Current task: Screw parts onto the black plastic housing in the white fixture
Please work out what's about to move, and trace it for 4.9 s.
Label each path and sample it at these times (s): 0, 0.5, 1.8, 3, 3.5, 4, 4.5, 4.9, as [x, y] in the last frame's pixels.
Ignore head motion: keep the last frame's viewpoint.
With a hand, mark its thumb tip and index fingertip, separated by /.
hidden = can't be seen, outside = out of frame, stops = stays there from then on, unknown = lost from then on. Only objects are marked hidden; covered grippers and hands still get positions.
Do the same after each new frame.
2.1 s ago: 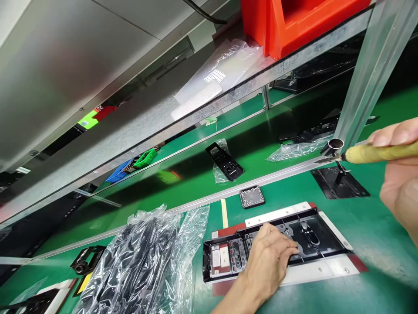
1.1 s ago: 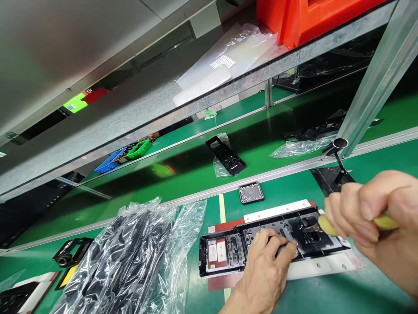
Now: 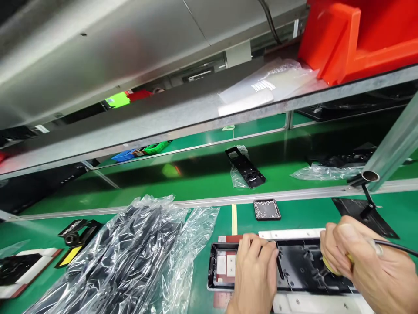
left hand: [270, 249]/[279, 245] [269, 203]/[265, 203] [309, 249]/[311, 252] [270, 206]/[270, 211] [276, 207]/[271, 207] [278, 207]/[273, 207] [271, 208]/[266, 209] [269, 206]/[265, 207]

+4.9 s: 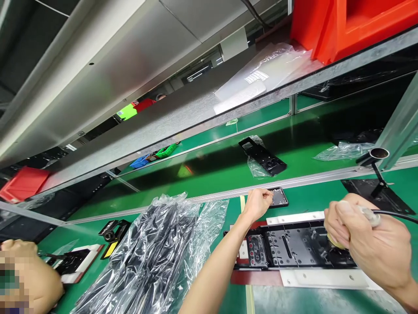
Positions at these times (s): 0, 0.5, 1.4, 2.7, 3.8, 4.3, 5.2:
left hand: [277, 195]/[273, 197] [283, 221]/[287, 225] [288, 258]/[298, 253] [274, 202]/[277, 203] [285, 236]/[292, 232] [280, 242]/[289, 234] [283, 263]/[296, 253]
right hand: [333, 203]/[350, 231] [336, 205]/[349, 232] [337, 204]/[351, 231] [340, 209]/[353, 236] [339, 205]/[357, 236] stops

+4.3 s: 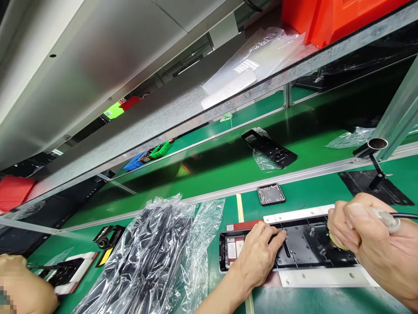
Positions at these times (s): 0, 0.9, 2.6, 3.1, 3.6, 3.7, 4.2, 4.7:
yellow-handled corded soldering iron: [355, 230] [356, 231] [344, 227] [342, 224] [340, 221] stops
left hand: [278, 241]/[288, 232] [282, 263]/[295, 252] unknown
right hand: [341, 203]/[359, 237] [343, 203]/[361, 236] [330, 209]/[301, 197] [327, 209]/[300, 211] [322, 206]/[311, 222] [321, 207]/[311, 223] [319, 206]/[310, 221] [320, 207]/[308, 220]

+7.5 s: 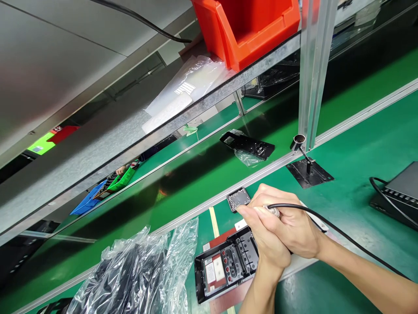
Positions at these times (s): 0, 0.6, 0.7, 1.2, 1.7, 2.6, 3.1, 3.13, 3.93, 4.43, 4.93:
yellow-handled corded soldering iron: [272, 215] [271, 216] [271, 216] [272, 217] [272, 216] [272, 218] [274, 219] [274, 219] [272, 217] [275, 224] [283, 227]
left hand: [242, 207]/[280, 216] [240, 207]/[272, 221] [241, 207]/[272, 221] [240, 207]/[274, 221] [243, 209]/[277, 221] [244, 207]/[282, 221] [245, 208]/[277, 224] [246, 209]/[277, 224] [252, 211]/[293, 211] [232, 241]/[246, 230] [262, 285]/[252, 253]
right hand: [254, 209]/[247, 221] [253, 211]/[248, 224] [254, 211]/[248, 224] [254, 211]/[248, 223] [254, 212]/[248, 223] [255, 212]/[250, 225] [256, 212]/[251, 226] [255, 212]/[251, 226] [261, 209]/[250, 219] [267, 205]/[268, 226] [289, 198]/[289, 225]

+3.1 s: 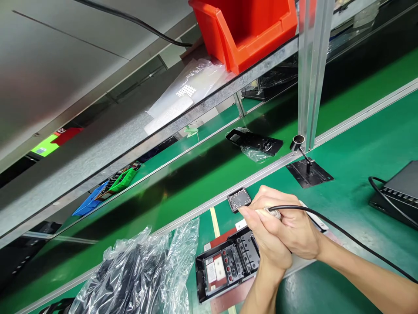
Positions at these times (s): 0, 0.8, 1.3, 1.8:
yellow-handled corded soldering iron: [273, 217] [271, 216] [274, 222] [282, 225]
left hand: [246, 207]/[276, 223] [252, 210]/[292, 210] [233, 239]/[247, 229] [262, 283]/[252, 252]
right hand: [255, 211]/[251, 225] [261, 208]/[251, 218] [266, 204]/[268, 224] [288, 197]/[288, 223]

